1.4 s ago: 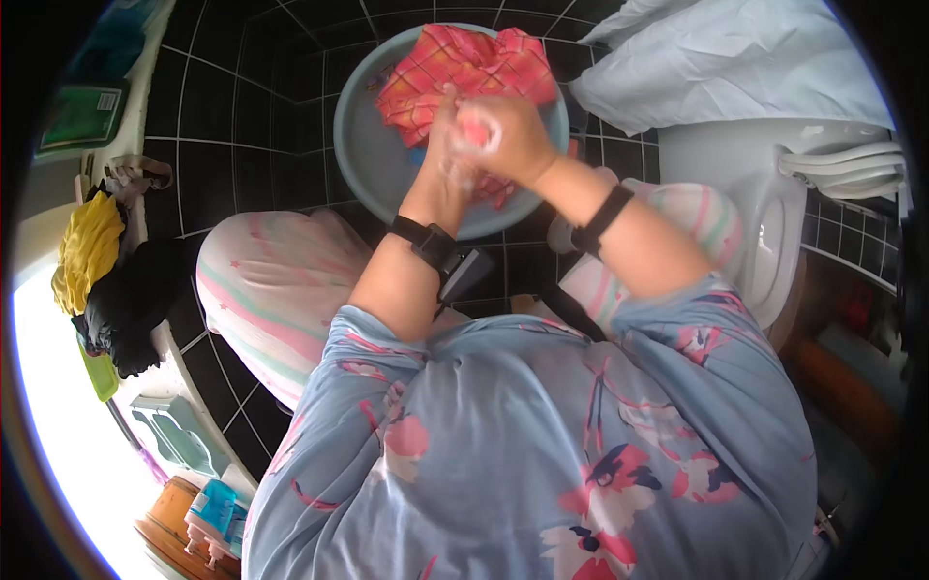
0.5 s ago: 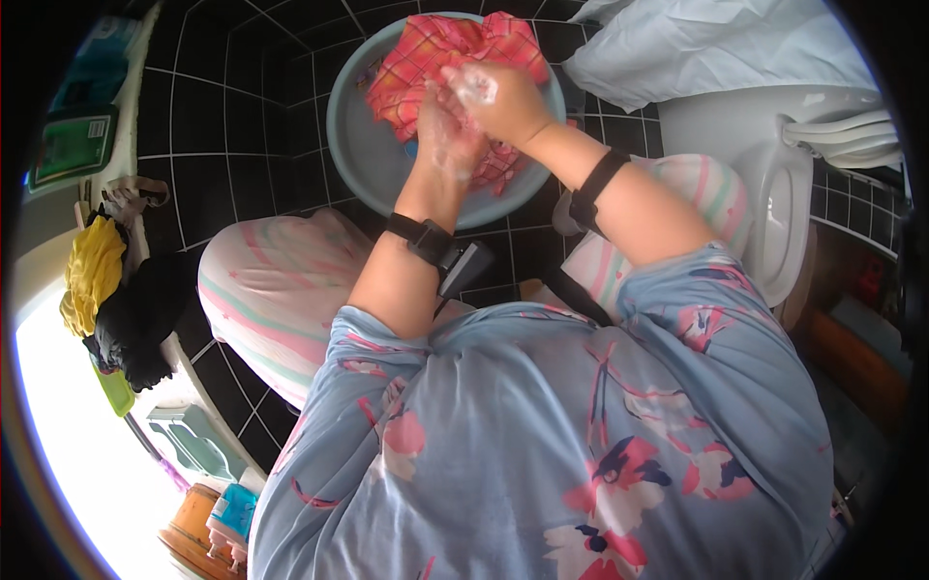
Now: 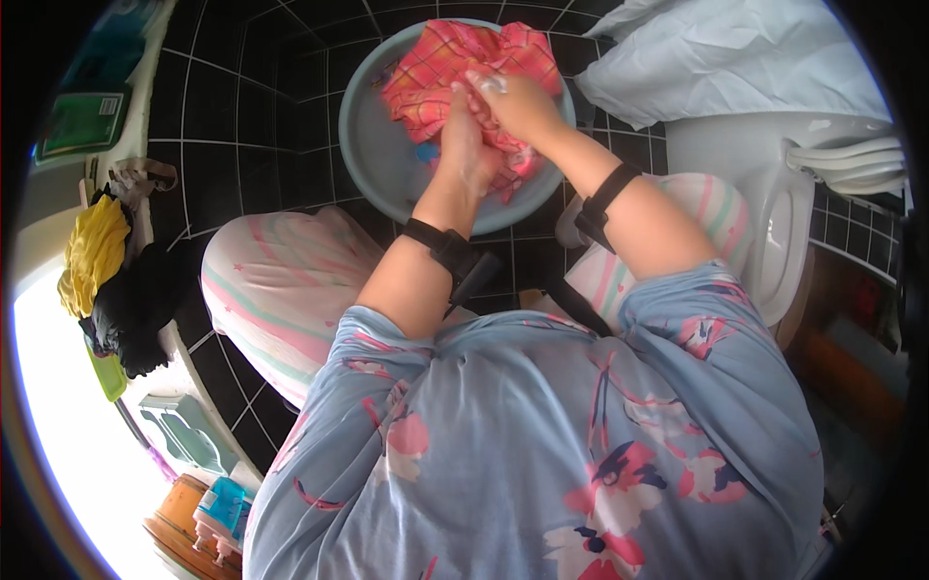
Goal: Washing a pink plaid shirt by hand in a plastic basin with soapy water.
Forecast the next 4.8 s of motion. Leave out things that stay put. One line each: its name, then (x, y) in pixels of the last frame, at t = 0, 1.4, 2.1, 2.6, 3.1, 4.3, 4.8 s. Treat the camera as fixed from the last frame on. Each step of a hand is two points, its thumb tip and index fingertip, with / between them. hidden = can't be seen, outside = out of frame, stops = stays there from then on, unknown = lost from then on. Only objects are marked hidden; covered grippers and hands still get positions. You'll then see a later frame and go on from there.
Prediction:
pink plaid shirt: (467, 87) (458, 108) (436, 112) (451, 119) (458, 116) (451, 102) (429, 104)
left hand: (449, 84)/(476, 99) (398, 47)/(416, 50) (410, 138)/(397, 140) (459, 196)/(445, 193) (453, 189)/(443, 189) (364, 80)/(385, 75) (340, 26)/(367, 21)
right hand: (472, 76)/(479, 93) (492, 77)/(483, 74) (475, 182)/(458, 146) (476, 168)/(474, 163) (485, 170)/(486, 170) (514, 171)/(501, 158) (511, 180)/(505, 178)

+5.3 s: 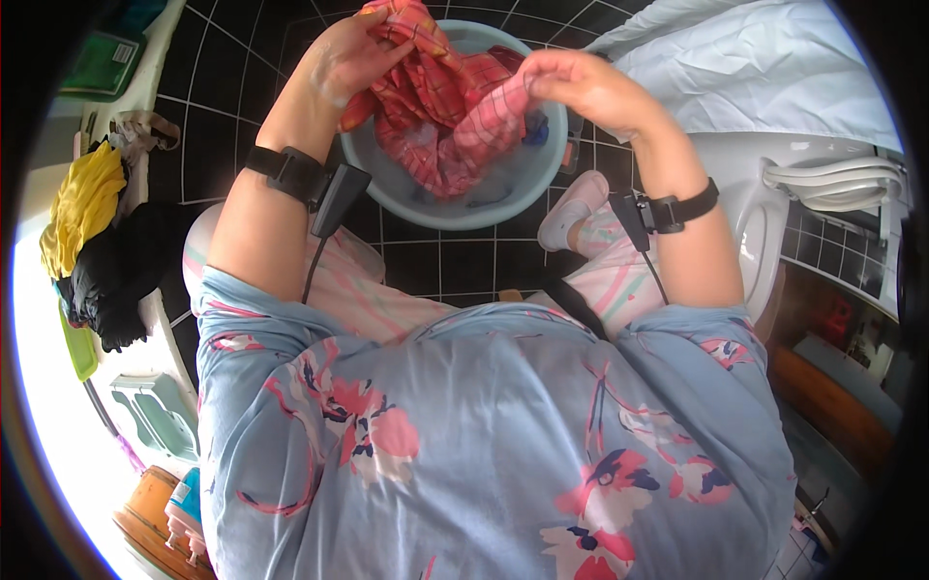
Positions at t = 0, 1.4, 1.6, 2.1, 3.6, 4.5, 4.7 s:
pink plaid shirt: (443, 109) (468, 103) (455, 103) (461, 103) (475, 92) (515, 88) (529, 94)
left hand: (380, 8)/(403, 10) (461, 102)/(458, 107) (442, 61)/(459, 72) (439, 56)/(455, 77) (496, 104)/(491, 85) (509, 128)/(512, 122) (496, 114)/(505, 130)
right hand: (530, 89)/(518, 91) (537, 26)/(521, 19) (513, 98)/(504, 63) (518, 72)/(500, 78) (522, 80)/(513, 87) (604, 43)/(556, 39) (632, 40)/(594, 29)

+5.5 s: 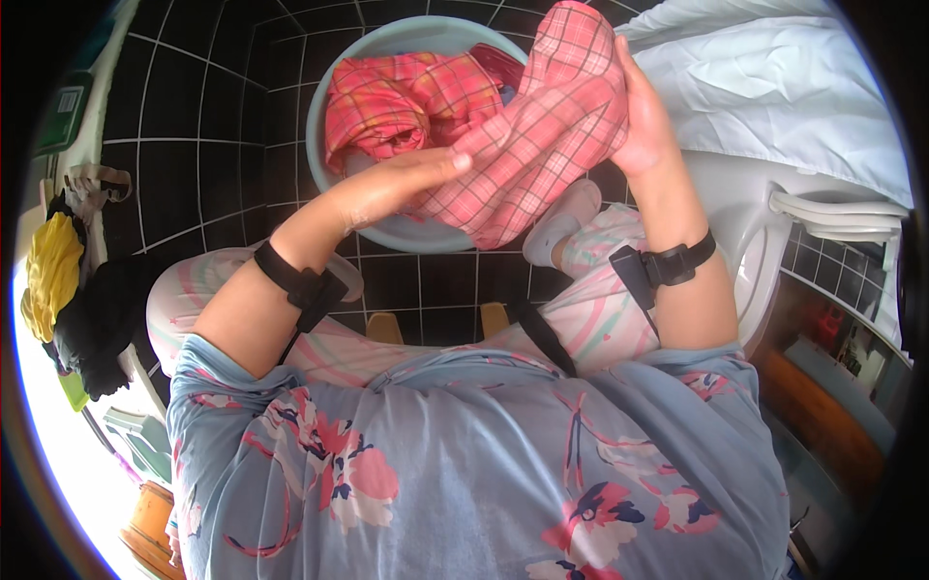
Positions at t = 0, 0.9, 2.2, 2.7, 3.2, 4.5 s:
pink plaid shirt: (493, 128) (439, 111) (434, 122) (438, 113) (421, 120) (392, 143)
orange-pink soap bar: hidden hidden (557, 159) (557, 157) (558, 155) (492, 131)
left hand: (464, 146)/(474, 156) (441, 151)/(443, 134) (394, 115)/(413, 116) (378, 132)/(386, 127) (368, 131)/(381, 135) (487, 78)/(548, 75)
right hand: (619, 42)/(572, 37) (534, 115)/(530, 94) (577, 131)/(573, 126) (539, 157)/(541, 153) (554, 167)/(560, 147) (433, 132)/(437, 72)

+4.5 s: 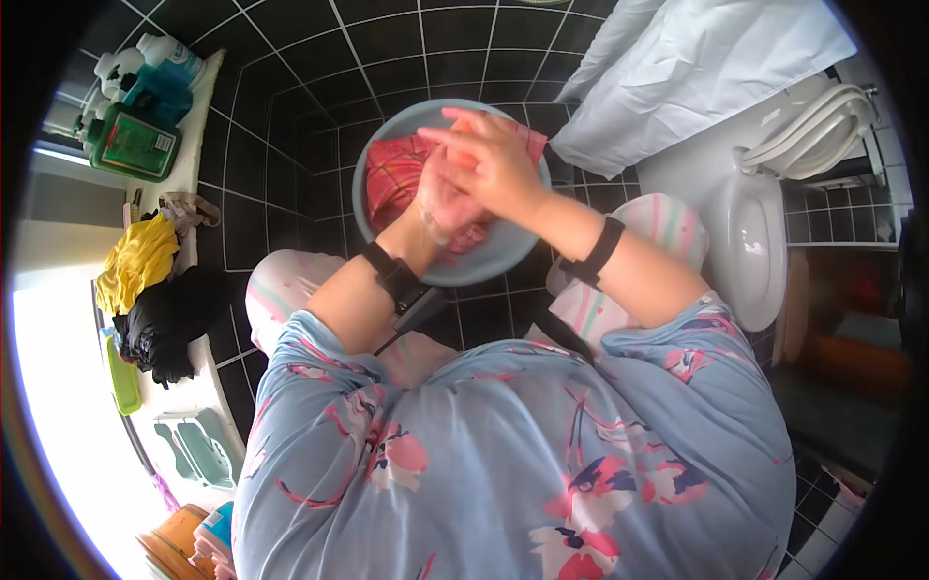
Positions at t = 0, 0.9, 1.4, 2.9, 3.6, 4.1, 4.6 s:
pink plaid shirt: (414, 177) (419, 158) (412, 167) (415, 169) (422, 147) (432, 142) (431, 160)
orange-pink soap bar: (462, 145) (446, 152) (460, 121) (464, 128) (441, 161) (440, 171) (482, 109)
left hand: (463, 127)/(497, 115) (433, 141)/(464, 120) (450, 128)/(478, 115) (425, 125)/(471, 122) (437, 136)/(472, 129) (443, 149)/(472, 138) (462, 156)/(481, 139)
right hand: (436, 163)/(431, 127) (422, 189)/(416, 159) (434, 142)/(428, 115) (443, 138)/(453, 113) (427, 175)/(425, 144) (422, 202)/(417, 159) (461, 124)/(470, 91)

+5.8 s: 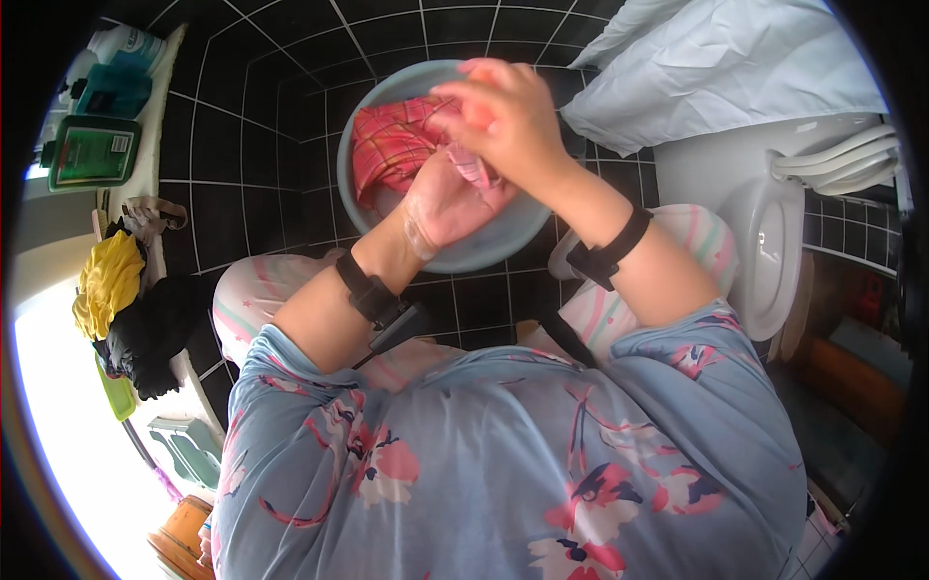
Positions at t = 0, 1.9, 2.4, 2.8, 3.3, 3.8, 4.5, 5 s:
pink plaid shirt: (414, 142) (402, 142) (400, 144) (400, 141) (409, 151) (449, 153) (410, 150) (420, 157)
orange-pink soap bar: (480, 104) (467, 134) (455, 162) (472, 115) (485, 106) (434, 127) (455, 108) (459, 113)
left hand: (469, 120)/(514, 116) (458, 115)/(493, 114) (467, 133)/(486, 121) (444, 128)/(484, 120) (396, 103)/(499, 102) (408, 95)/(460, 92) (457, 115)/(503, 116) (450, 112)/(499, 113)
right hand: (438, 140)/(436, 111) (439, 151)/(437, 125) (427, 169)/(425, 143) (442, 133)/(452, 116) (482, 128)/(475, 105) (588, 139)/(542, 114) (455, 112)/(460, 80) (450, 119)/(455, 92)

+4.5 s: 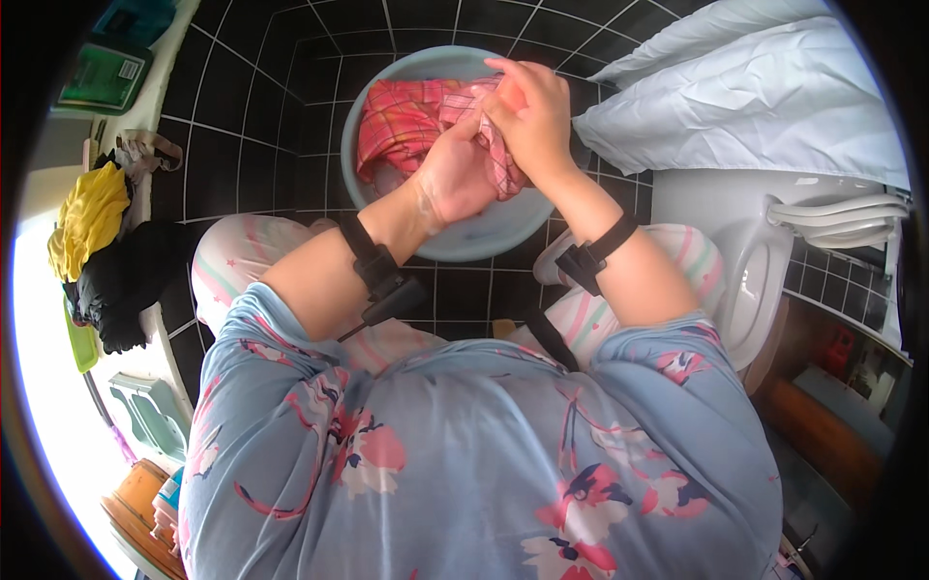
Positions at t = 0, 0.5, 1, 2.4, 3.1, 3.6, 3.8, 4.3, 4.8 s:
pink plaid shirt: (428, 128) (439, 136) (447, 143) (441, 128) (462, 139) (457, 127) (474, 130) (467, 145) (455, 146)
orange-pink soap bar: (511, 93) (514, 98) (521, 89) (514, 132) (591, 120) (560, 183) (577, 189) (577, 189) hidden
left hand: (483, 103)/(529, 112) (478, 98)/(528, 109) (502, 142)/(536, 152) (490, 178)/(508, 149) (450, 111)/(485, 116) (447, 100)/(468, 104) (433, 94)/(458, 99) (439, 65)/(474, 57) (420, 50)/(463, 54)
right hand: (481, 99)/(494, 68) (477, 104)/(487, 78) (488, 93)/(492, 79) (470, 145)/(483, 117) (568, 116)/(575, 115) (582, 178)/(579, 177) (598, 148)/(601, 149) (495, 178)/(488, 90) (482, 142)/(486, 134)

